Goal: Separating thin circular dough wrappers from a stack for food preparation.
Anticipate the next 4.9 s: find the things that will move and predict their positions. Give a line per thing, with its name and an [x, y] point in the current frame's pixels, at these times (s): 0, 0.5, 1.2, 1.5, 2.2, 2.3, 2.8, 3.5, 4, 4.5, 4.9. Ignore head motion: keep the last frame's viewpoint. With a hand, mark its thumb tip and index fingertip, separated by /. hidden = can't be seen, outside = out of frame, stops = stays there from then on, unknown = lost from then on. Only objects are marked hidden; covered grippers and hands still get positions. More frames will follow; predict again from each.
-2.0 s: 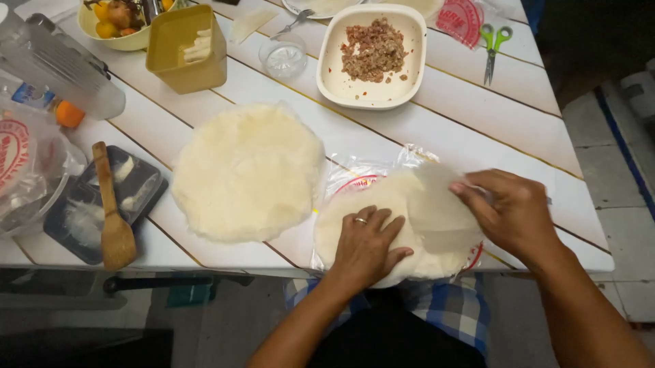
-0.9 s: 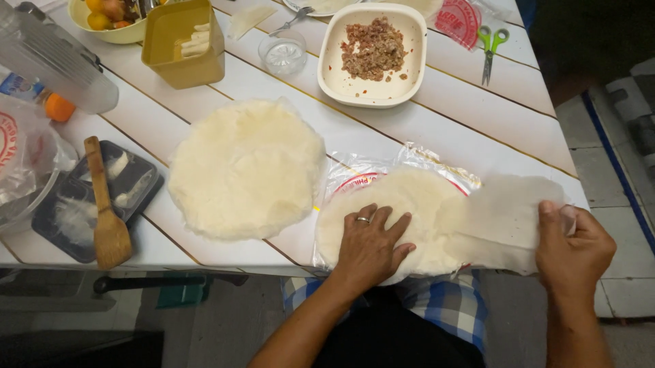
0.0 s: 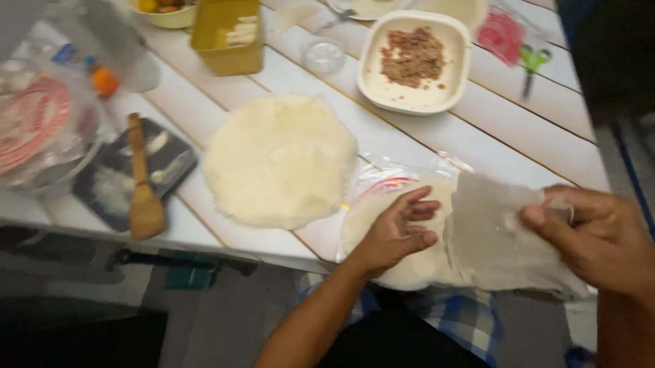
thin round dough wrapper: [501, 235] [380, 242] [285, 183] stops
left hand: [434, 237]/[427, 191] [341, 237]/[335, 241] [247, 161]/[246, 161] [254, 153]/[250, 157] [252, 154]/[241, 145] [255, 154]/[234, 130] [366, 285]/[368, 283] [371, 264]/[371, 255] [366, 252]/[365, 247] [381, 253]/[378, 246] [383, 257]/[373, 254]
right hand: [527, 213]/[524, 220] [392, 232]/[392, 238] [361, 191]/[370, 173] [403, 271]/[404, 244] [409, 284]/[409, 278] [409, 284]/[411, 278] [423, 271]/[425, 267] [408, 301]/[418, 290] [395, 282]/[404, 258] [393, 275]/[399, 252] [393, 271]/[397, 249]

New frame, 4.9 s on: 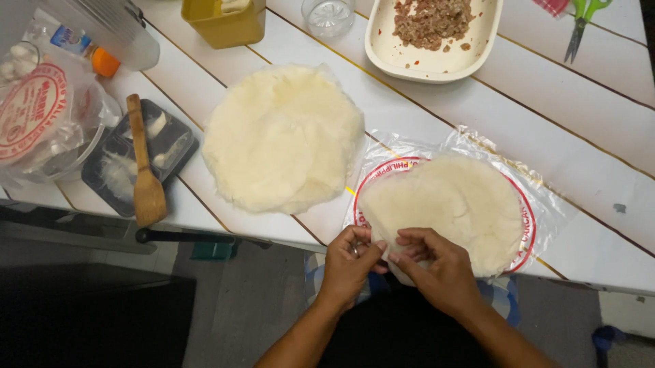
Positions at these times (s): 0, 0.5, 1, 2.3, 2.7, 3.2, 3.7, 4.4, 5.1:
thin round dough wrapper: [409, 225] [413, 228] [416, 228] [464, 225] [468, 214] [464, 219] [468, 216] [468, 221] [476, 217]
stack of dough wrappers: [414, 215] [416, 213] [418, 215] [416, 235] [417, 227] [414, 230] [412, 230] [412, 230] [401, 224]
left hand: [384, 244]/[374, 241] [385, 245]/[374, 248] [387, 251]/[376, 254] [407, 202]/[395, 174] [409, 186]/[392, 197] [407, 186]/[395, 191] [403, 184]/[387, 195] [404, 191]/[393, 195] [383, 177]/[370, 192]
right hand: [393, 260]/[399, 236] [403, 233]/[401, 224] [399, 233]/[408, 211] [468, 211]/[467, 210] [484, 196]/[488, 184] [470, 198]/[478, 211] [485, 202]/[483, 203] [480, 199]/[483, 215] [502, 201]/[508, 212]

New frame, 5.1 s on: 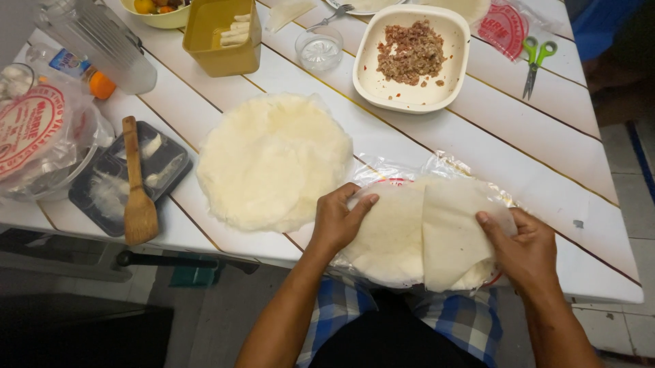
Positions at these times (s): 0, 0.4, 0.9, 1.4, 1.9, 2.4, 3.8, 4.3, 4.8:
thin round dough wrapper: [458, 231] [472, 233] [496, 234] [508, 243] [540, 254] [455, 233] [389, 247] [400, 227] [417, 214]
stack of dough wrappers: [393, 235] [392, 232] [396, 230] [401, 231] stops
left hand: [374, 194]/[362, 209] [369, 191]/[359, 199] [369, 192]/[356, 198] [371, 196]/[358, 197] [371, 197]/[358, 205] [422, 231]/[423, 210] [384, 223]/[391, 217] [383, 196]/[387, 190] [378, 212]/[382, 198]
right hand: [480, 215]/[486, 226] [504, 219]/[509, 241] [534, 223]/[535, 234] [556, 227]/[557, 232] [576, 241]/[577, 242] [453, 232]/[455, 221] [435, 260]/[432, 247] [435, 279]/[444, 264] [441, 256]/[463, 255]

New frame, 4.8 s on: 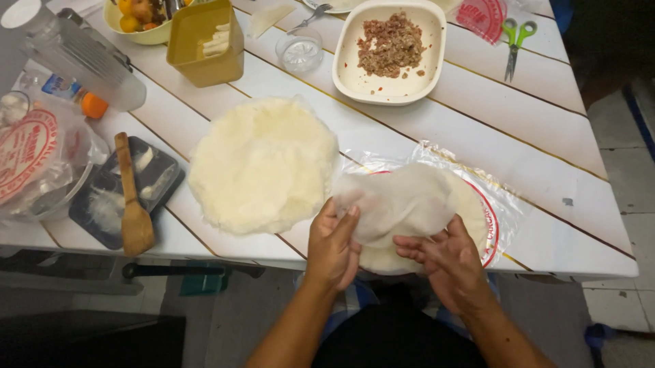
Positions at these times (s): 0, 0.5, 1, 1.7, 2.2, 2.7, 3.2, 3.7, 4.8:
thin round dough wrapper: [397, 204] [390, 258] [400, 278] [394, 245] [418, 237] [446, 253] [456, 236] [449, 234] [432, 222]
left hand: [358, 206]/[361, 191] [363, 265]/[359, 247] [381, 292]/[377, 275] [392, 245]/[382, 228] [412, 219]/[397, 198] [413, 224]/[416, 189] [416, 204]/[413, 215] [409, 199]/[414, 209] [384, 212]/[383, 205]
right hand: [423, 243]/[446, 241] [426, 257]/[435, 217] [438, 267]/[441, 241] [397, 287]/[415, 253] [446, 222]/[438, 225] [475, 221]/[481, 255] [502, 187]/[475, 198] [496, 189]/[473, 197] [476, 218]/[460, 200]

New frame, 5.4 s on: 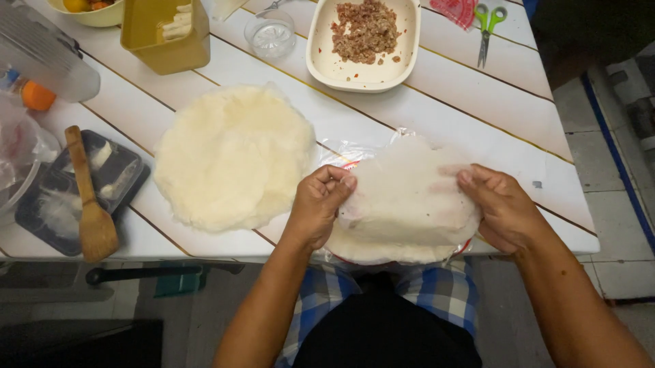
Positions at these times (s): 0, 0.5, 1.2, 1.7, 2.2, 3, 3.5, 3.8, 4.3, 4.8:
thin round dough wrapper: [407, 194] [398, 193] [338, 226] [259, 254] [210, 184] [238, 177] [235, 177] stops
left hand: [352, 179]/[350, 184] [340, 175]/[340, 173] [280, 228]/[281, 227] [192, 249]/[195, 253] [139, 161]/[136, 159] [164, 143]/[160, 138] [158, 138]/[157, 135] [157, 138]/[158, 135] [205, 166]/[183, 140] [375, 279]/[375, 250]
right hand: [459, 175]/[439, 174] [444, 172]/[426, 167] [368, 227]/[360, 229] [278, 268]/[276, 274] [225, 208]/[232, 184] [338, 244]/[338, 213] [366, 260]/[366, 227] [369, 267]/[369, 236] [386, 281]/[395, 249] [400, 261]/[412, 240]

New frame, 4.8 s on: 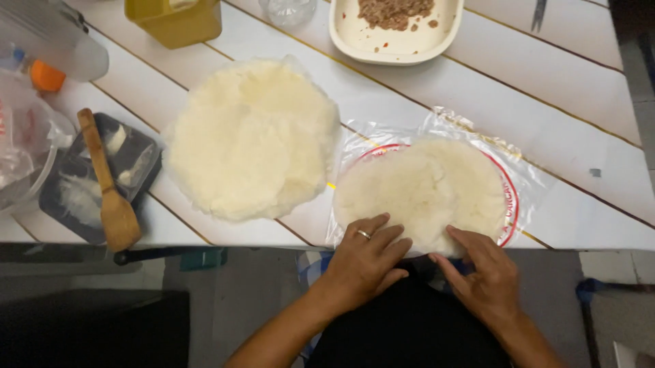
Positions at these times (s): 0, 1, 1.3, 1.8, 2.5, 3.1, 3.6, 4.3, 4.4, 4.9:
left hand: [406, 272]/[407, 242] [398, 231]/[395, 233] [405, 228]/[400, 218] [415, 204]/[413, 207] [414, 219]/[418, 220] [411, 224]/[413, 223] [410, 224]/[412, 224] [413, 199]/[411, 207] [412, 200]/[410, 208] [404, 199]/[401, 208]
right hand: [434, 253]/[449, 231] [429, 244]/[429, 222] [419, 232]/[426, 203] [413, 233]/[419, 210] [424, 229]/[431, 209] [430, 222]/[434, 216] [430, 220]/[439, 210] [434, 208]/[434, 204] stops

